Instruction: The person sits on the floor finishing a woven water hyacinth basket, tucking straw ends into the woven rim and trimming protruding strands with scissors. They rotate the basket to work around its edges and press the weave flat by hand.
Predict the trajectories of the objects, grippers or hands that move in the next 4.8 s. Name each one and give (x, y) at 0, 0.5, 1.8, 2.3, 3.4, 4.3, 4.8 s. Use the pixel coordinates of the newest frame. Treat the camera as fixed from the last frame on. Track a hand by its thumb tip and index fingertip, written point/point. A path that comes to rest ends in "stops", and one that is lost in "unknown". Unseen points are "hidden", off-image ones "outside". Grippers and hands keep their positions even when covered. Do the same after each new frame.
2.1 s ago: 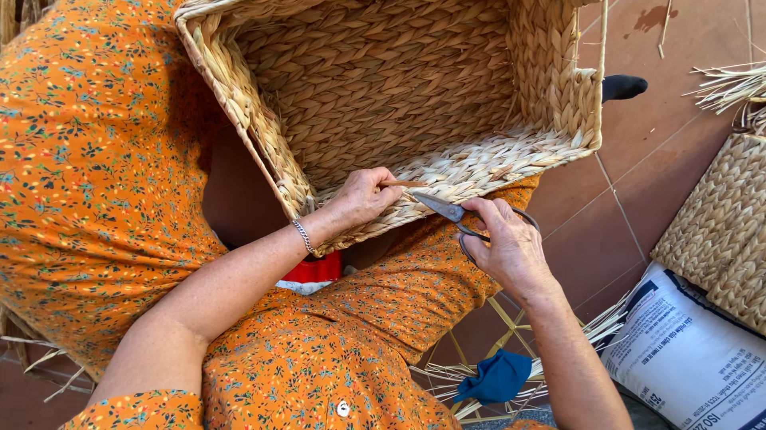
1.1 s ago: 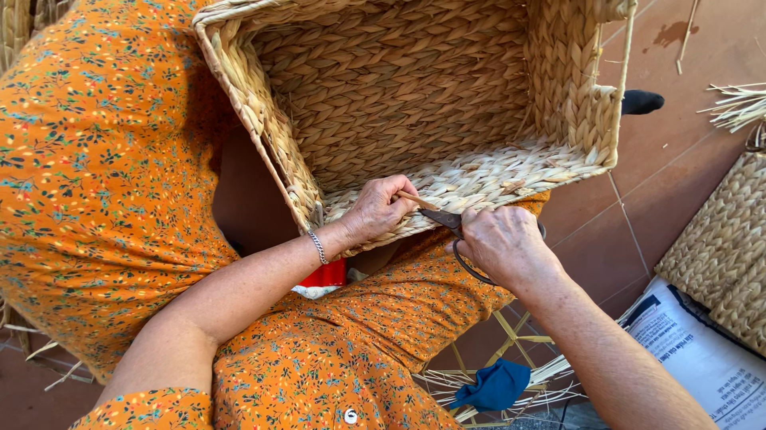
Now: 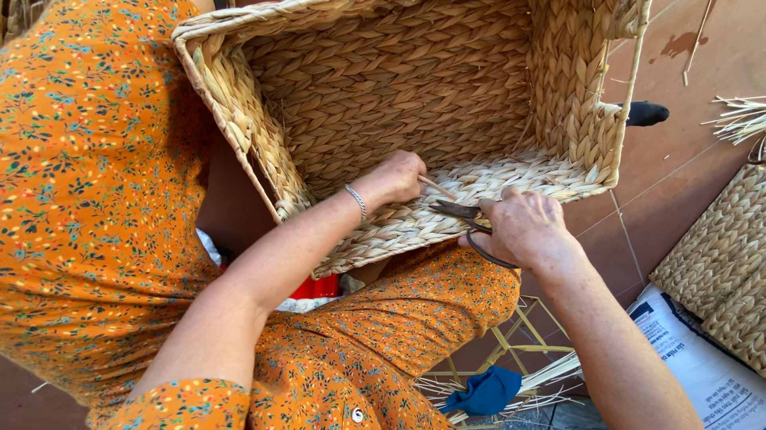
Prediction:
woven water hyacinth basket: (409, 119) (417, 119) (422, 117) (421, 122) (426, 127) (432, 125) (434, 125)
dark metal scissors: (474, 219) (443, 212) (447, 192) (439, 197) (375, 263) (356, 276) (356, 276)
short brown straw piece: (437, 188) (424, 182) (417, 177) (408, 178) (404, 127) stops
left hand: (422, 189)/(423, 187) (407, 185)/(409, 182) (390, 184)/(397, 173) (392, 186)/(389, 179) (333, 208)/(328, 200) (336, 227)/(339, 223) (339, 229)/(346, 224)
right hand: (459, 242)/(487, 215) (424, 233)/(455, 212) (436, 213)/(460, 192) (428, 215)/(449, 199) (367, 291)/(380, 244) (340, 308)/(369, 258) (336, 305)/(373, 262)

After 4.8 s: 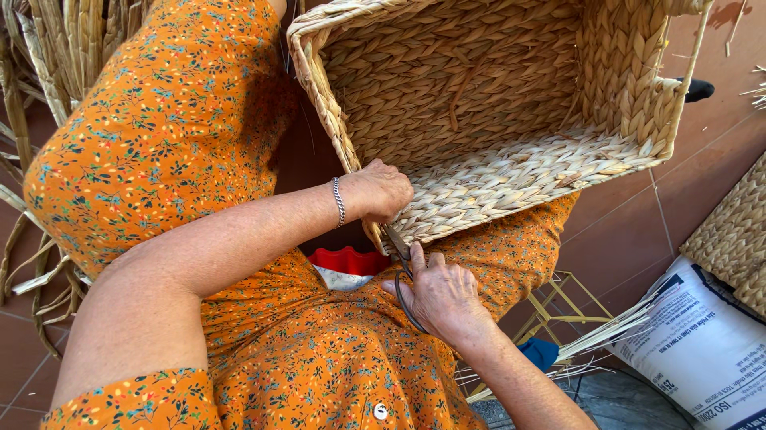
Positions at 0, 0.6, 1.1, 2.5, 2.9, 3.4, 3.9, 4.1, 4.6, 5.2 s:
woven water hyacinth basket: (485, 102) (483, 99) (477, 106) (464, 111) (466, 109) stops
dark metal scissors: (403, 257) (395, 258) (383, 264) (395, 258) (399, 262) (393, 265) (391, 249) (396, 251) (385, 250) (375, 259)
left hand: (380, 211)/(387, 207) (384, 214)/(385, 209) (375, 220)/(371, 215) (359, 200)/(357, 197) (361, 206)/(364, 202) (367, 201)/(364, 197) (371, 206)/(371, 199) (373, 207)/(372, 200) (372, 208)/(372, 203) (370, 208)/(365, 204)
right hand: (386, 285)/(419, 243) (386, 267)/(412, 250) (365, 269)/(392, 227) (374, 296)/(406, 235) (378, 301)/(408, 250) (376, 308)/(404, 244) (370, 281)/(408, 228) (375, 293)/(410, 232) (379, 262)/(401, 236) (354, 272)/(398, 241)

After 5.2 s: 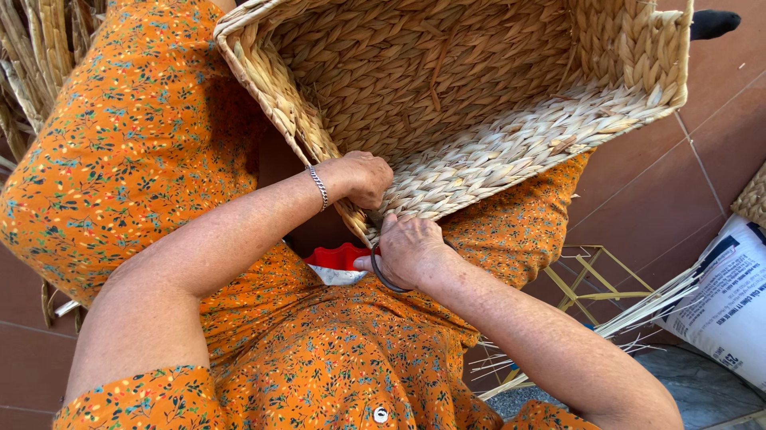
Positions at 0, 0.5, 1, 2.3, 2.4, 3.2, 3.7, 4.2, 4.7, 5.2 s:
woven water hyacinth basket: (455, 81) (455, 82) (455, 78) (455, 81) (463, 83) (440, 70) (485, 118) (458, 161) (466, 134) (438, 49)
dark metal scissors: (378, 247) (397, 236) (377, 237) (516, 200) (513, 193) (601, 83) (660, 194) (673, 225) (708, 210) (419, 222)
left hand: (371, 196)/(367, 193) (372, 172)/(369, 166) (373, 173)/(377, 176) unknown
right hand: (357, 263)/(401, 227) (375, 263)/(401, 224) (357, 235)/(381, 236) (501, 195)/(513, 188) (498, 188)/(508, 181) (576, 79)/(603, 69) (632, 190)/(666, 172) (641, 217)/(679, 199) (652, 187)/(716, 175) (397, 251)/(433, 210)

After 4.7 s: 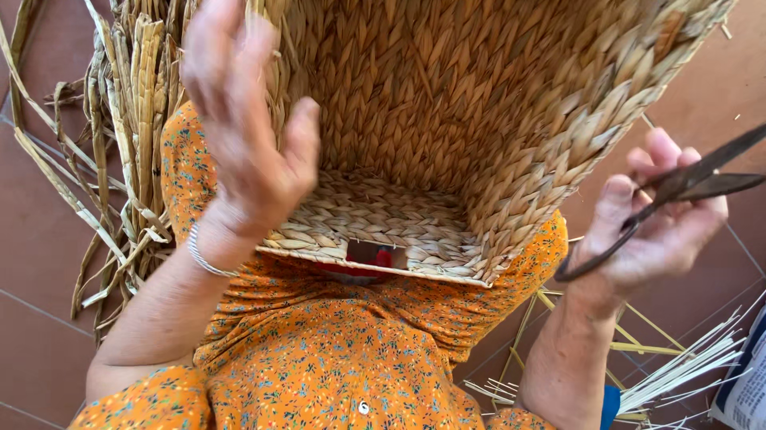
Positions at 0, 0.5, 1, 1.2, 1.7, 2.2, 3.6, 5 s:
woven water hyacinth basket: (431, 113) (444, 97) (447, 98) stops
dark metal scissors: (664, 193) (415, 231) (399, 223) (389, 223) (400, 227) (439, 217) (416, 208) (413, 212)
left hand: (303, 112)/(278, 63) (365, 190)/(369, 188) (358, 180)/(360, 174) (359, 181)/(361, 175) (360, 160)/(362, 158) (381, 176)/(386, 171) (389, 177)/(393, 173) (357, 171)/(361, 163)
right hand: (608, 173)/(667, 163) (392, 255)/(430, 224) (371, 238)/(402, 214) (360, 235)/(392, 214) (376, 236)/(411, 208) (422, 228)/(445, 188) (402, 224)/(424, 204) (390, 239)/(411, 186)

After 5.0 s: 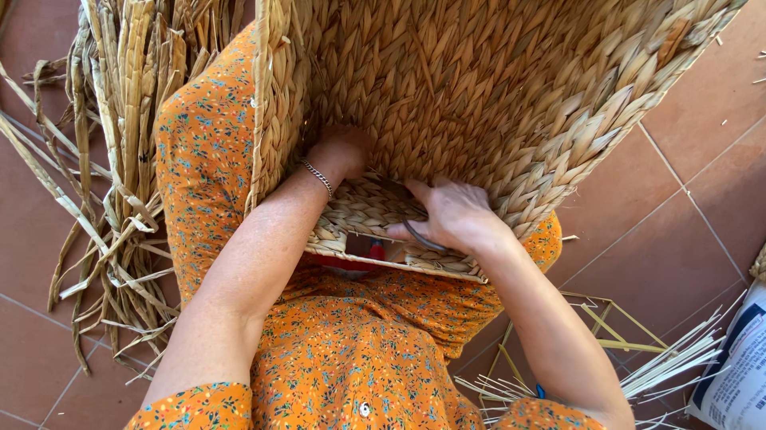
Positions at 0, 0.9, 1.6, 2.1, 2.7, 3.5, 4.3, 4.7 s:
woven water hyacinth basket: (449, 102) (450, 96) (447, 102) (448, 101) (484, 92) (505, 79) (497, 72) (490, 67)
dark metal scissors: (413, 209) (378, 197) (465, 180) (495, 228) (443, 215) (441, 209) (438, 206) (497, 254)
left hand: (355, 165)/(358, 158) (358, 166)/(360, 156) (361, 159)/(362, 156) (408, 181)/(414, 178) (425, 174)/(427, 173) (436, 178)/(437, 175) (430, 165)/(429, 161) (445, 153)/(444, 142)
right hand: (390, 236)/(411, 183) (367, 208)/(386, 200) (435, 234)/(474, 148) (475, 264)/(498, 200) (430, 230)/(461, 205) (429, 228)/(463, 205) (426, 233)/(460, 202) (515, 275)/(482, 238)

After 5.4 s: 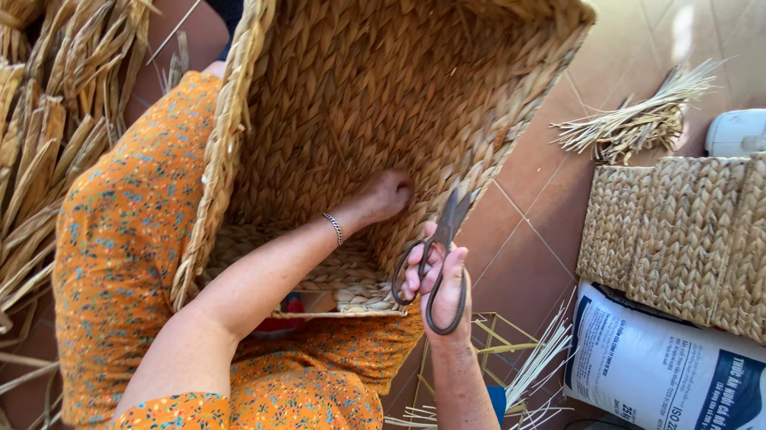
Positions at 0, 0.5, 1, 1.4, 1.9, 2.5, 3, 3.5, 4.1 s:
woven water hyacinth basket: (353, 143) (352, 130) (351, 127) (351, 123) (353, 124) (356, 125) (355, 126) (353, 125) (348, 122)
dark metal scissors: (440, 245) (477, 212) (483, 205) (490, 206) (520, 144) (527, 122) (564, 133) (551, 171) (544, 168)
left hand: (412, 187)/(414, 187) (499, 134)/(489, 131) (478, 143)/(473, 144) (465, 102)/(463, 95) (520, 62)/(512, 64) (526, 59)/(518, 69) (493, 53)/(492, 49) (524, 101)/(517, 99) (517, 92)/(516, 97)
right hand: (467, 251)/(426, 227) (521, 209)/(453, 198) (520, 193)/(457, 196) (526, 200)/(468, 181) (568, 124)/(496, 132) (572, 78)/(503, 117) (616, 101)/(537, 110) (595, 159)/(523, 156) (587, 150)/(513, 159)

